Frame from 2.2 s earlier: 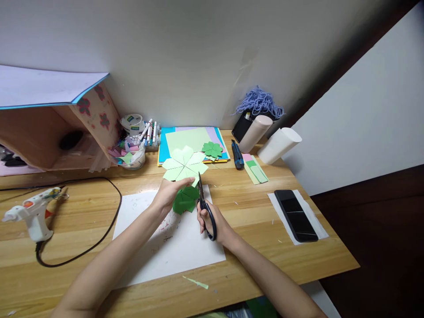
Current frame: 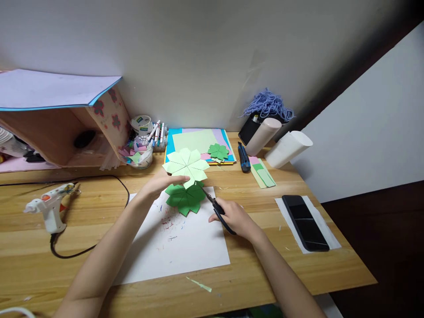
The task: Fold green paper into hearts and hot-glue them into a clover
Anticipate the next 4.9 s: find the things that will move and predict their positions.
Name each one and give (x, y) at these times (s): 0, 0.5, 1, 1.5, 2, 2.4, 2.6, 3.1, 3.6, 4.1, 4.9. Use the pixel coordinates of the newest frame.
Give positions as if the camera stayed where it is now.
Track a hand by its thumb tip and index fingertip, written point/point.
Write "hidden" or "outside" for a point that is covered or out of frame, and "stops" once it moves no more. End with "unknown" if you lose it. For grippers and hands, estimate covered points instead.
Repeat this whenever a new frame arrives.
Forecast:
light green paper clover: (186, 166) (178, 157) (189, 163) (192, 168) (192, 169) (201, 175) (206, 179) (208, 181) (214, 183) (217, 189) (208, 197)
black scissors: (216, 207) (232, 191) (210, 206) (210, 207) (211, 206) (239, 189) (238, 189) (240, 189) (249, 189) (253, 189) (244, 188)
left hand: (190, 179)/(190, 168) (184, 168)/(182, 156) (196, 173)/(192, 169) (201, 177)/(199, 174) (199, 177)/(197, 173) (207, 183)/(204, 179) (211, 187)/(209, 182) (213, 190)/(210, 184) (211, 190)/(210, 187) (208, 187)/(213, 189) (212, 189)/(208, 182)
right hand: (207, 216)/(220, 215) (223, 193)/(231, 198) (215, 205)/(201, 215) (213, 205)/(202, 215) (211, 204)/(204, 214) (222, 190)/(229, 189) (220, 193)/(231, 190) (221, 191)/(231, 190) (228, 189)/(238, 189) (233, 187)/(241, 191) (226, 191)/(233, 192)

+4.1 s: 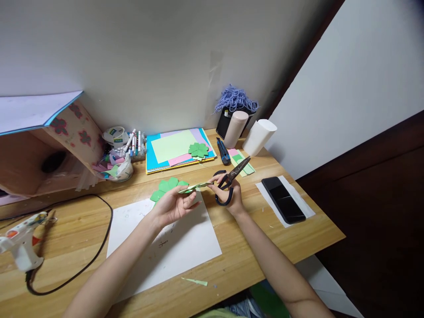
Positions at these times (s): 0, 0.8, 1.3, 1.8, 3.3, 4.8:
light green paper clover: (196, 187) (188, 196) (172, 205) (174, 208) (172, 176) (130, 209)
black scissors: (229, 180) (219, 180) (213, 183) (203, 185) (225, 164) (221, 179)
left hand: (188, 186)/(193, 188) (189, 188)/(186, 182) (177, 188)/(176, 191) (179, 191)/(174, 196) (171, 183)/(173, 181) (126, 210)/(130, 204)
right hand: (210, 182)/(219, 184) (204, 187)/(213, 187) (214, 192)/(218, 180) (208, 196)/(210, 180) (223, 162)/(224, 172) (223, 179)/(226, 179)

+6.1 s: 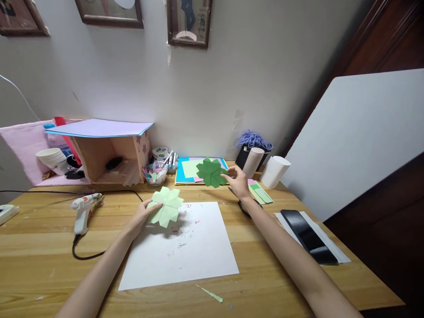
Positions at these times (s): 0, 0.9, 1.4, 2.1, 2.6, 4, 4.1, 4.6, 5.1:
light green paper clover: (166, 206) (168, 217) (170, 221) (166, 225) (160, 213) (160, 213) (160, 213) (157, 212) (147, 195)
large dark green paper clover: (211, 172) (173, 196) (174, 199) (175, 209) (177, 212) (177, 212) (177, 212) (177, 215) (181, 212)
left hand: (163, 205)/(164, 202) (169, 202)/(171, 202) (170, 204)/(172, 205) (170, 208)/(163, 199) (214, 181)/(212, 182) (154, 177)/(155, 169) (153, 189)/(156, 187) (160, 223)/(159, 206) (144, 193)/(143, 191)
right hand: (221, 175)/(226, 173) (184, 197)/(183, 195) (204, 184)/(203, 185) (214, 192)/(209, 188) (209, 197)/(200, 189) (206, 197)/(202, 191) (197, 204)/(193, 194) (188, 207)/(188, 199) (197, 208)/(197, 204)

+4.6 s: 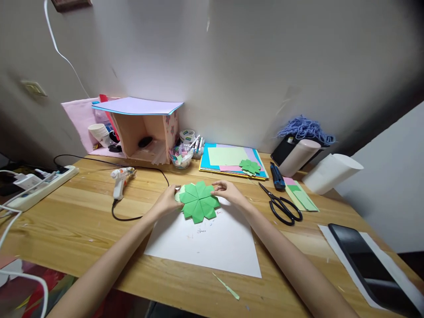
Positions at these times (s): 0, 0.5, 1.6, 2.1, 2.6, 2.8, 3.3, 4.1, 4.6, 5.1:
light green paper clover: (180, 193) (173, 176) (207, 194) (217, 192) (224, 189) (210, 195) (203, 198) (206, 195) (208, 188) (205, 188)
large dark green paper clover: (199, 200) (204, 198) (202, 204) (201, 198) (203, 198) (197, 200) (210, 203) stops
left hand: (182, 203)/(182, 187) (169, 173)/(169, 171) (199, 218)/(197, 185) (195, 213)/(198, 189) (185, 201)/(198, 191) (183, 200)/(198, 190) (192, 197)/(191, 191) (196, 196)/(193, 197) (195, 203)/(197, 195) (191, 201)/(202, 194)
right hand: (211, 194)/(212, 185) (221, 197)/(220, 193) (218, 192)/(217, 189) (227, 189)/(226, 186) (234, 183)/(231, 182) (221, 191)/(219, 190) (215, 194)/(216, 194) (217, 188)/(217, 186) (225, 195)/(221, 197) (217, 202)/(212, 204)

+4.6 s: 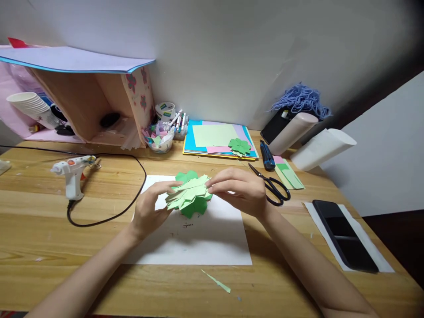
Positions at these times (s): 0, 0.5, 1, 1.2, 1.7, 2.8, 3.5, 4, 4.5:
light green paper clover: (189, 193) (187, 189) (185, 189) (181, 186) stops
left hand: (176, 200)/(177, 192) (171, 199)/(183, 189) (172, 201)/(184, 191) (168, 199)/(182, 190) (170, 199)/(183, 190) (170, 189)/(158, 165) (174, 184)/(172, 176) (175, 183)/(179, 180) (175, 183)/(177, 178)
right hand: (215, 192)/(209, 195) (204, 198)/(197, 203) (206, 198)/(200, 199) (200, 192)/(205, 187) (197, 190)/(194, 195) (201, 188)/(200, 193) (204, 186)/(202, 186) stops

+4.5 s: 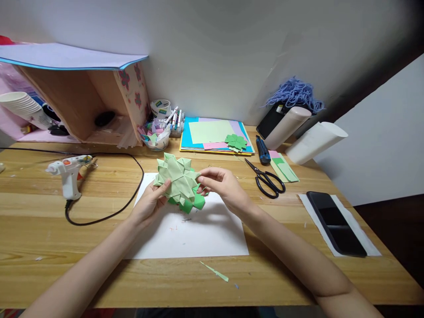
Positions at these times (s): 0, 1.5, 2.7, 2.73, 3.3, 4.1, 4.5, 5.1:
light green paper clover: (177, 179) (174, 175) (174, 177) (173, 177) (181, 182) (202, 171) (200, 202) (187, 187)
large dark green paper clover: (193, 200) (193, 200) (193, 200) (193, 200) (193, 200) (193, 200) (176, 187) (176, 201)
left hand: (172, 179)/(174, 175) (171, 179)/(169, 174) (170, 178)/(170, 175) (170, 178)/(170, 175) (169, 189)/(180, 189) (148, 166)/(156, 173) (168, 187)/(166, 189) (169, 183)/(168, 183)
right hand: (198, 178)/(196, 180) (197, 177)/(195, 181) (206, 164)/(201, 175) (207, 163)/(202, 173) (204, 165)/(204, 176) (212, 168)/(214, 162) (207, 190)/(206, 182) (199, 181)/(202, 175)

